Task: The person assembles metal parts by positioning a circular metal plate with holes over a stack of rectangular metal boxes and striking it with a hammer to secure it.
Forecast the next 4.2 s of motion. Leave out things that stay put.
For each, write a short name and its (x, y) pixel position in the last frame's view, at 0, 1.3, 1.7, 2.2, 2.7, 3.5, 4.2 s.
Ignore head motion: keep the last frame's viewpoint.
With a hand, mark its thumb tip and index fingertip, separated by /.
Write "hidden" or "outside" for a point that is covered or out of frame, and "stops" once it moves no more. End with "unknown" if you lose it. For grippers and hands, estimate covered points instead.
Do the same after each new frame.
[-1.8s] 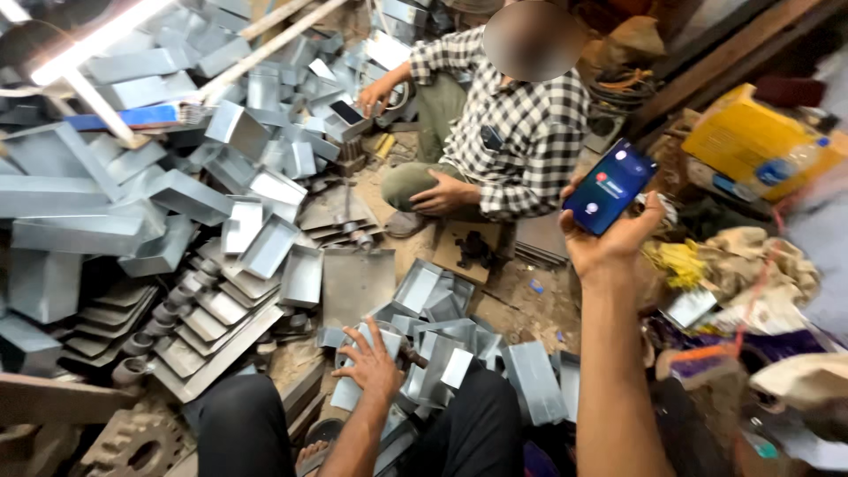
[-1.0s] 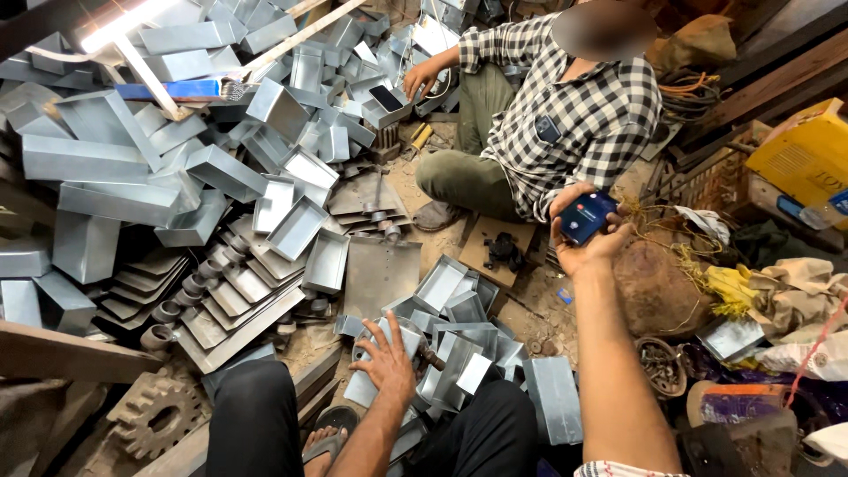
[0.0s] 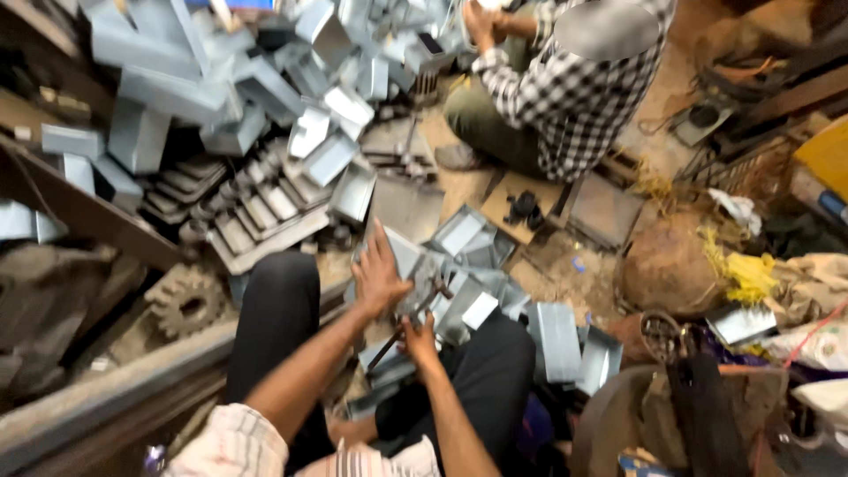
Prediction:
small metal hammer: (408, 325) (397, 337) (401, 340) (395, 341) (420, 334) (413, 323) (396, 299)
rectangular sheet-metal box: (395, 262) (387, 279) (391, 283) (389, 280) (389, 283) (397, 298) (402, 296)
left hand: (410, 286)/(373, 223) (396, 311)/(375, 253) (400, 309)/(378, 257) (397, 309)/(378, 257) (397, 314)/(379, 260) (399, 331)/(387, 271) (403, 330)/(389, 271)
right hand: (405, 320)/(422, 310) (411, 354)/(413, 323) (418, 356)/(422, 340) (414, 353)/(421, 346) (424, 341)/(429, 340) (437, 345)/(430, 309) (416, 320)/(415, 284)

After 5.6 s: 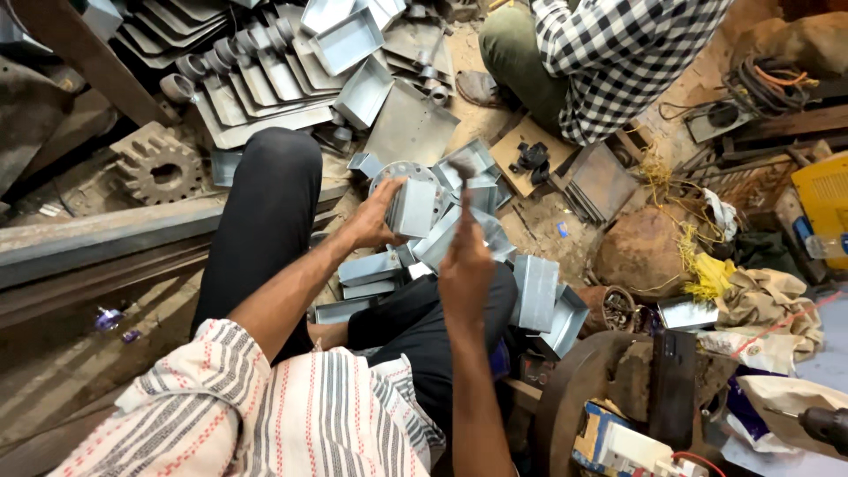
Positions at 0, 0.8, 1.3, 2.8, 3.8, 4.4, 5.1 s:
small metal hammer: (465, 199) (468, 217) (464, 269) (414, 203) (433, 225) (421, 225) (426, 225)
rectangular sheet-metal box: (412, 208) (413, 209) (402, 208) (388, 226) (393, 221) stops
left hand: (404, 243)/(406, 178) (406, 241)/(405, 178) (414, 218)/(390, 176) (396, 205)/(380, 194) (398, 206)/(382, 197) (400, 206)/(386, 197) (398, 207)/(390, 204)
right hand: (460, 228)/(469, 191) (458, 233)/(477, 206) (463, 280)/(473, 259) (416, 229)/(420, 193) (431, 239)/(438, 224) (417, 241)/(425, 223) (423, 240)/(425, 233)

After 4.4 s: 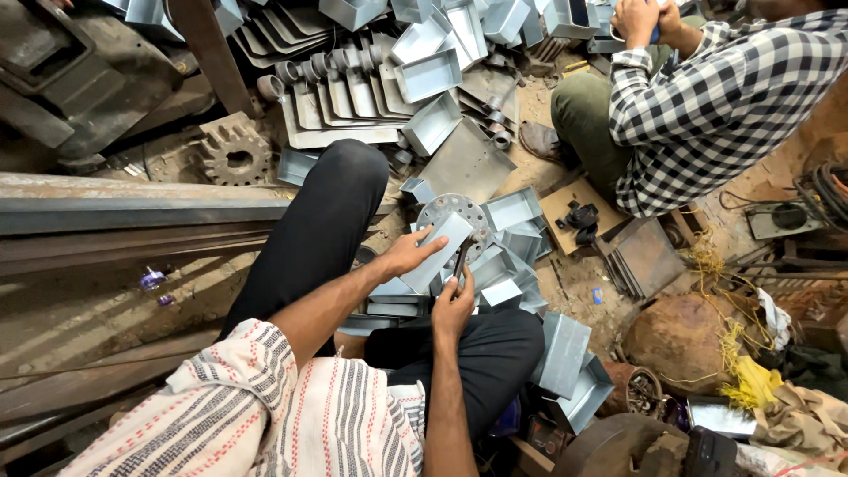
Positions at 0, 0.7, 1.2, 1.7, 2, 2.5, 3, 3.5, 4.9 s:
small metal hammer: (460, 264) (465, 264) (478, 274) (468, 286) (470, 290) (477, 293) (481, 280) (509, 255) (482, 288)
rectangular sheet-metal box: (436, 252) (435, 252) (434, 229) (440, 233) (440, 236) (443, 251) (440, 230) (442, 227) (426, 257)
left hand: (445, 241)/(432, 229) (443, 242)/(434, 236) (437, 223)/(421, 223) (442, 231)/(430, 224) (440, 234)/(429, 230) (427, 259)/(445, 232) (425, 256)/(432, 219) (422, 247)/(435, 207) (437, 261)/(435, 244)
right hand: (453, 279)/(464, 263) (458, 278)/(462, 272) (470, 280)/(461, 277) (456, 272)/(457, 275) (467, 274)/(460, 277) (460, 274)/(470, 281) (470, 287)/(476, 279) (491, 277)/(516, 253) (468, 281)/(473, 281)

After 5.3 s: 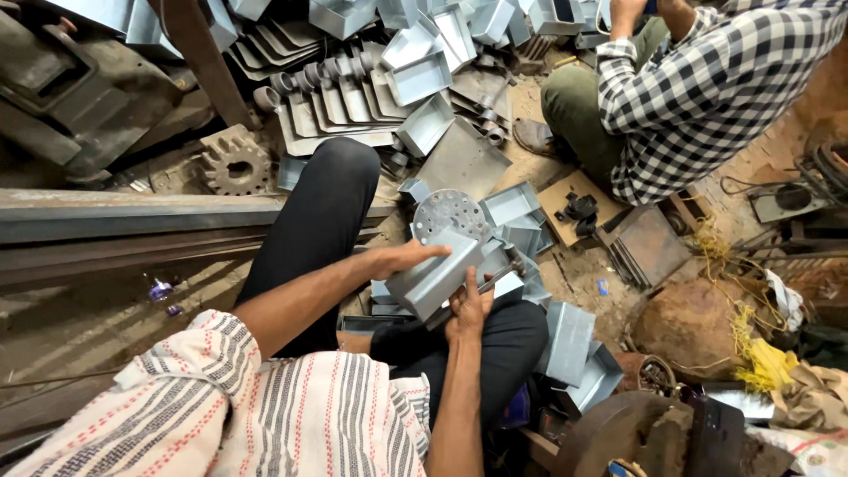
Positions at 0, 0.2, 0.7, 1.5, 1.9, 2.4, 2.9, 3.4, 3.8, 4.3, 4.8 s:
small metal hammer: (485, 286) (487, 284) (481, 261) (475, 257) (488, 270) (501, 268) (489, 259) (495, 263) (487, 260) stops
rectangular sheet-metal box: (435, 276) (439, 279) (432, 260) (432, 260) (436, 232) (446, 220) (446, 216) (469, 227) (471, 218) stops
left hand: (448, 250)/(436, 259) (451, 272)/(438, 278) (444, 257)/(416, 250) (444, 258)/(417, 249) (445, 255)/(419, 209) (444, 251)/(446, 193) (444, 250)/(443, 186) (480, 247)/(461, 213) (475, 209)/(472, 183) stops
right hand: (474, 272)/(485, 271) (471, 271)/(483, 272) (473, 269)/(466, 266) (462, 267)/(460, 268) (475, 279)/(469, 276) (481, 271)/(489, 269) (475, 269)/(472, 267) (481, 278)/(495, 268) (472, 270)/(481, 263) (469, 275)/(470, 266) (474, 271)/(477, 261)

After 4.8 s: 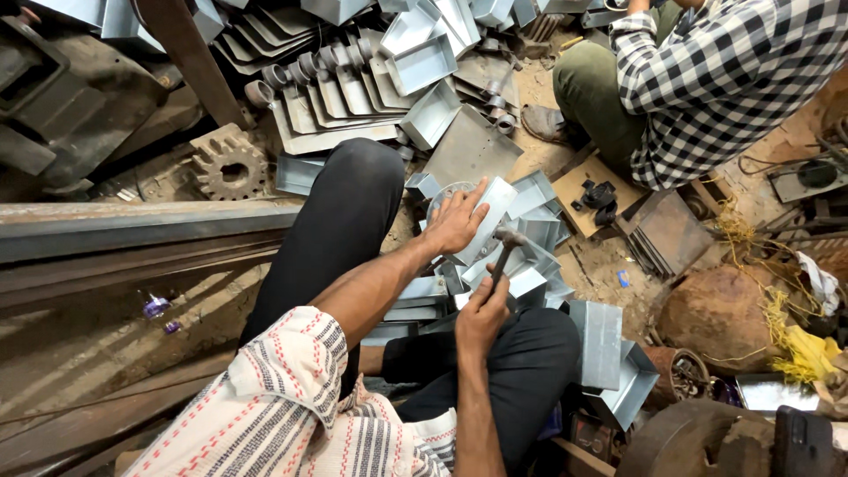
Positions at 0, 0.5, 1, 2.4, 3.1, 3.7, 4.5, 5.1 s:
small metal hammer: (500, 265) (540, 290) (539, 291) (531, 291) (523, 272) (525, 259) (531, 253) (574, 188)
rectangular sheet-metal box: (482, 219) (488, 210) (484, 209) (489, 211) (490, 199) (478, 197) stops
left hand: (486, 209)/(483, 180) (492, 203)/(493, 174) (489, 199)/(488, 170) (507, 224)/(490, 174) (483, 232)/(474, 162) (473, 235)/(466, 166) stops
right hand: (489, 277)/(491, 266) (514, 297)/(519, 283) (510, 288)/(506, 287) (520, 293)/(510, 288) (511, 288)/(537, 263) (514, 288)/(540, 252) (514, 277)/(539, 239) (548, 228)/(584, 191)

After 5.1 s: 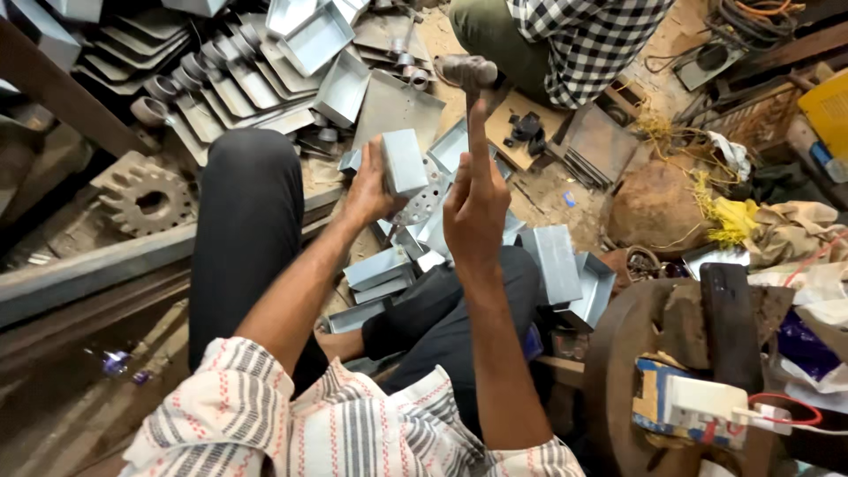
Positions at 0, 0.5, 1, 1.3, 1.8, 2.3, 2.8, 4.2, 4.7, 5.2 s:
small metal hammer: (473, 117) (476, 117) (429, 138) (450, 106) (484, 159) (466, 205) (474, 214) (475, 207) (434, 212) (453, 199)
rectangular sheet-metal box: (403, 163) (405, 166) (406, 168) (406, 163) (406, 169) (408, 163) (407, 200) (407, 184) (416, 178) (415, 171)
left hand: (408, 200)/(384, 137) (409, 201)/(385, 138) (408, 198)/(386, 138) (408, 200)/(385, 140) (407, 202)/(388, 141) (408, 202)/(388, 139) (429, 203)/(383, 165) (390, 205)/(422, 157) (387, 201)/(444, 143) (399, 168)/(458, 136)
right hand: (464, 163)/(480, 116) (464, 164)/(477, 121) (438, 175)/(431, 123) (444, 170)/(451, 117) (472, 195)/(489, 153) (453, 232)/(473, 200) (438, 229)/(463, 216) (466, 223)/(460, 221) (431, 225)/(436, 221) (445, 215)/(446, 212)

